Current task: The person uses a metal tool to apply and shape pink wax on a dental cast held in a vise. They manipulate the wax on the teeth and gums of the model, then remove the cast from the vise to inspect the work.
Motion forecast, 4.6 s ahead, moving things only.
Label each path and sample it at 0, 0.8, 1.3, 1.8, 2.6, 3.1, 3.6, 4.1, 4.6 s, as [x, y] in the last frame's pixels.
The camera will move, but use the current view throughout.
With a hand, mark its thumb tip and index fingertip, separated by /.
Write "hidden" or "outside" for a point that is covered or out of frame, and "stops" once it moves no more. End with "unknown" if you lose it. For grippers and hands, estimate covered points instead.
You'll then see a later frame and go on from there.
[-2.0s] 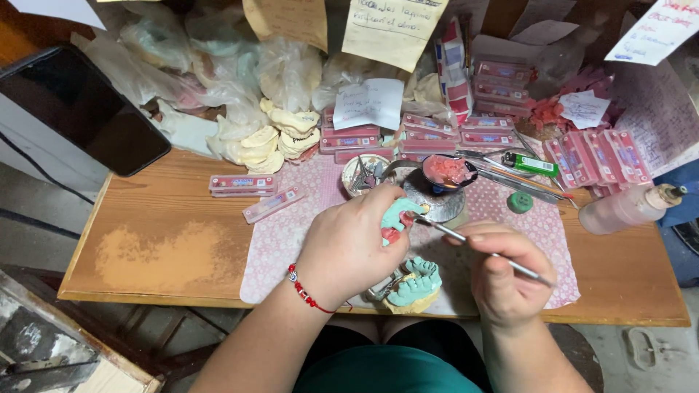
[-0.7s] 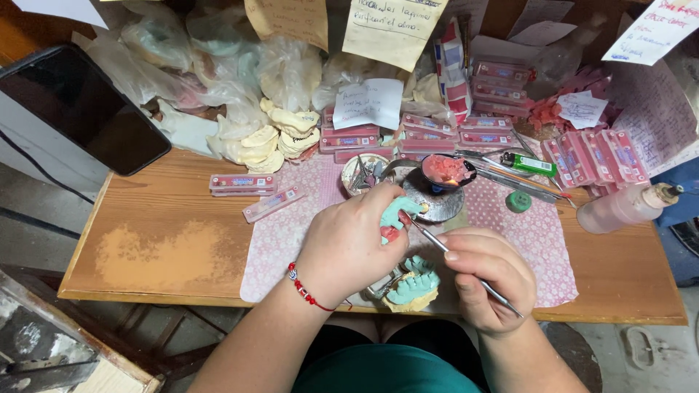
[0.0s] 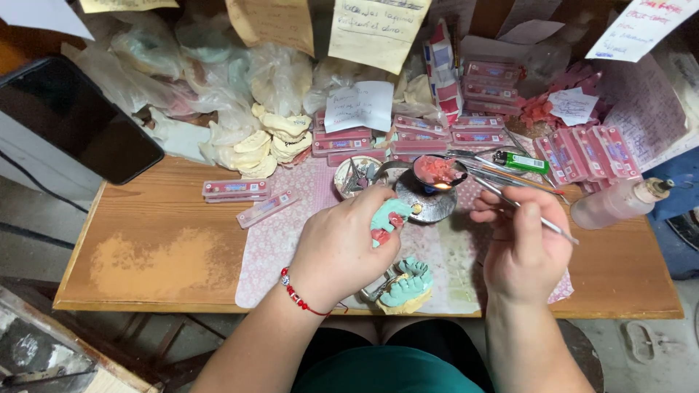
metal wax carving tool: [524, 211] [515, 222] [466, 259] [462, 267] [458, 263] [459, 261] [499, 245] [518, 218] [541, 212]
teal dental casts on metal articulator: [396, 254] [396, 255] [396, 255] [395, 255] [393, 255] [388, 255] [387, 256] [385, 257] [384, 262]
right hand: [530, 202]/[512, 194] [529, 220]/[501, 206] [466, 269]/[449, 249] [466, 284]/[449, 261] [459, 276]/[443, 255] [465, 275]/[446, 257] [498, 257]/[483, 237] [516, 208]/[503, 206] [553, 209]/[532, 206]

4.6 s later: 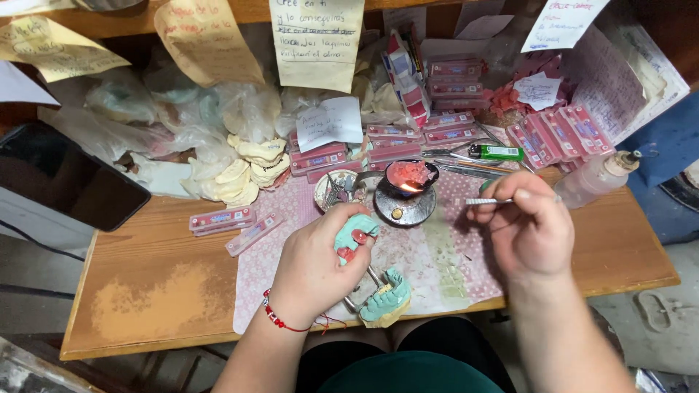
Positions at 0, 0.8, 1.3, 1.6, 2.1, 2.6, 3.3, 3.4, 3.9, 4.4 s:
metal wax carving tool: [511, 201] [516, 231] [554, 229] [533, 235] [496, 229] hidden hidden hidden hidden hidden
round metal alcohol burner: [404, 202] [410, 213] [416, 221] stops
right hand: [521, 197]/[502, 197] [513, 212]/[507, 228] [553, 221]/[533, 224] [529, 242]/[511, 208] [483, 227]/[477, 222] [449, 242]/[440, 219] [445, 249]/[438, 232] [443, 250]/[432, 230] [446, 251]/[448, 246] [433, 253]/[436, 251]

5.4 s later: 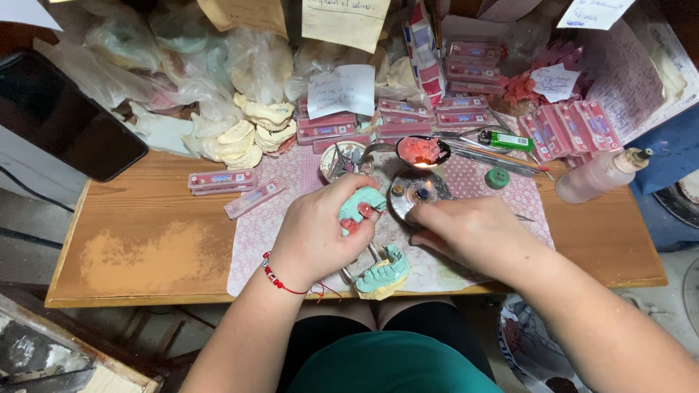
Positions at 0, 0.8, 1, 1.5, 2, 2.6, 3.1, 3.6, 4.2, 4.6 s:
teal dental casts on metal articulator: [371, 243] [370, 245] [370, 249] [363, 254] [355, 254] stops
clear plastic denture teeth case with red insert: [255, 199] [255, 199] [255, 199] [255, 199] [255, 199] [255, 199] [255, 199] [255, 199] [246, 203] [228, 227]
left hand: [366, 222]/[375, 186] [367, 227]/[378, 191] [362, 231]/[377, 200] [359, 235]/[373, 205] [362, 234]/[367, 204] [361, 232]/[365, 192] [366, 242]/[349, 196] [300, 255]/[277, 219] [241, 222]/[230, 205] [219, 248]/[209, 228]
right hand: [414, 234]/[420, 225] [445, 226]/[464, 224] [469, 190]/[491, 195] [445, 139]/[425, 122] [471, 168]/[493, 164] [427, 245]/[439, 181] [463, 237]/[481, 216] [401, 266]/[426, 275] [402, 254]/[414, 227] [427, 297]/[440, 297]

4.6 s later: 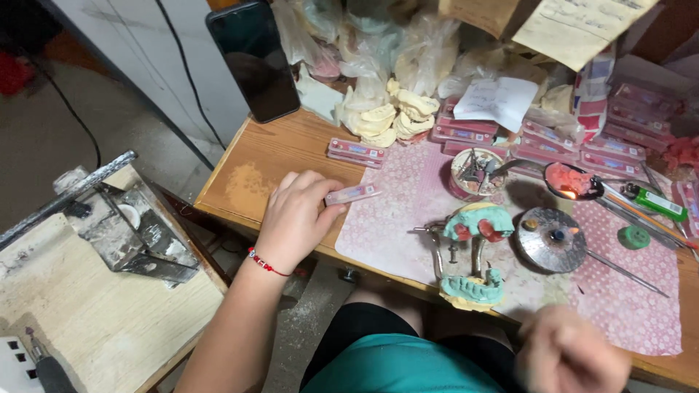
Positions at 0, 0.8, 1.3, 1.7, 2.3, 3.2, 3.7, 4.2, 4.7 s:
clear plastic denture teeth case with red insert: [351, 194] [322, 208] [322, 203] [318, 197] [339, 189] stops
left hand: [343, 209]/[340, 190] [314, 222]/[313, 203] [309, 219]/[314, 191] [308, 214]/[308, 188] [316, 190]/[313, 201] [316, 188]/[324, 183] [479, 228]/[492, 218] [490, 233]/[502, 216] [505, 231]/[513, 214]
right hand: [542, 326]/[560, 331] [335, 218]/[337, 204] [342, 197]/[342, 188] [327, 230]/[328, 194] [331, 238]/[339, 191] [332, 262]/[339, 209] [523, 248]/[546, 199] [507, 244]/[514, 198] [506, 242]/[513, 200]

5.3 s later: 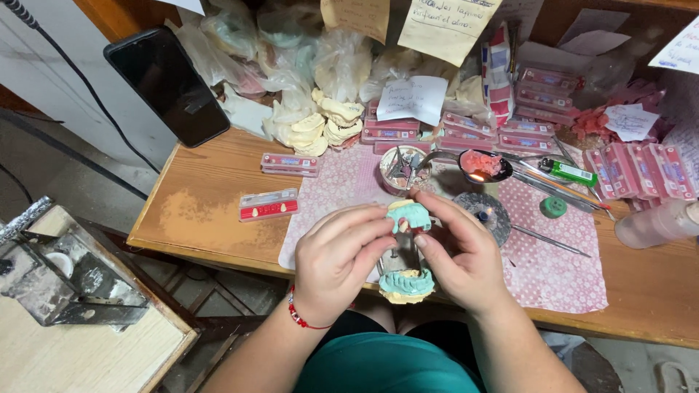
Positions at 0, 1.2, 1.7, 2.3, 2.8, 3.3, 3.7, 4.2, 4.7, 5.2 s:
teal dental casts on metal articulator: [406, 250] [411, 266] [411, 267] [412, 269] [411, 270] [410, 270] [409, 272] [410, 277] stops
small ivory artificial tooth: [403, 225] hidden hidden hidden hidden hidden hidden hidden [409, 291] [411, 290]
left hand: [393, 235]/[393, 221] [401, 274]/[411, 273] [402, 272]/[411, 273] [405, 281]/[408, 275] [400, 281]/[407, 280] [409, 281]/[411, 280] [412, 282]/[415, 282] [410, 296]/[411, 291] [404, 296]/[408, 297] [403, 295]/[410, 293]
right hand: [418, 236]/[421, 196] [431, 269]/[430, 241] [433, 270]/[431, 242] [433, 275]/[429, 248] [431, 277]/[428, 251] [432, 276]/[429, 251] [432, 277]/[431, 253] [431, 283]/[429, 262] [432, 288]/[428, 266] [434, 289]/[428, 266]

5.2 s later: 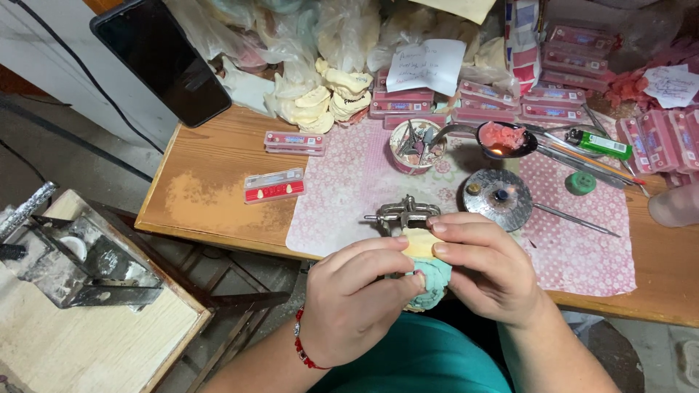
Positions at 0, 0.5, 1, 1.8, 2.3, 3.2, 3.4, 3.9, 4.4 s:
small ivory artificial tooth: [421, 279] [421, 277] [420, 276] [418, 279] [417, 281] [415, 279] [415, 279] [414, 277] [415, 263]
left hand: [411, 284]/[420, 281] [413, 282]/[421, 280] [408, 281]/[421, 280] [414, 279]/[414, 291] [406, 279]/[415, 291] [402, 288]/[414, 284] [401, 285]/[416, 284] [411, 285]/[412, 278] [408, 272]/[419, 217]
right hand: [445, 275]/[440, 251] [444, 272]/[440, 247] [445, 271]/[439, 246] [444, 272]/[437, 248] [446, 274]/[436, 248] [444, 272]/[436, 248] [444, 272]/[436, 248] [440, 270]/[435, 246] [438, 258]/[435, 231]

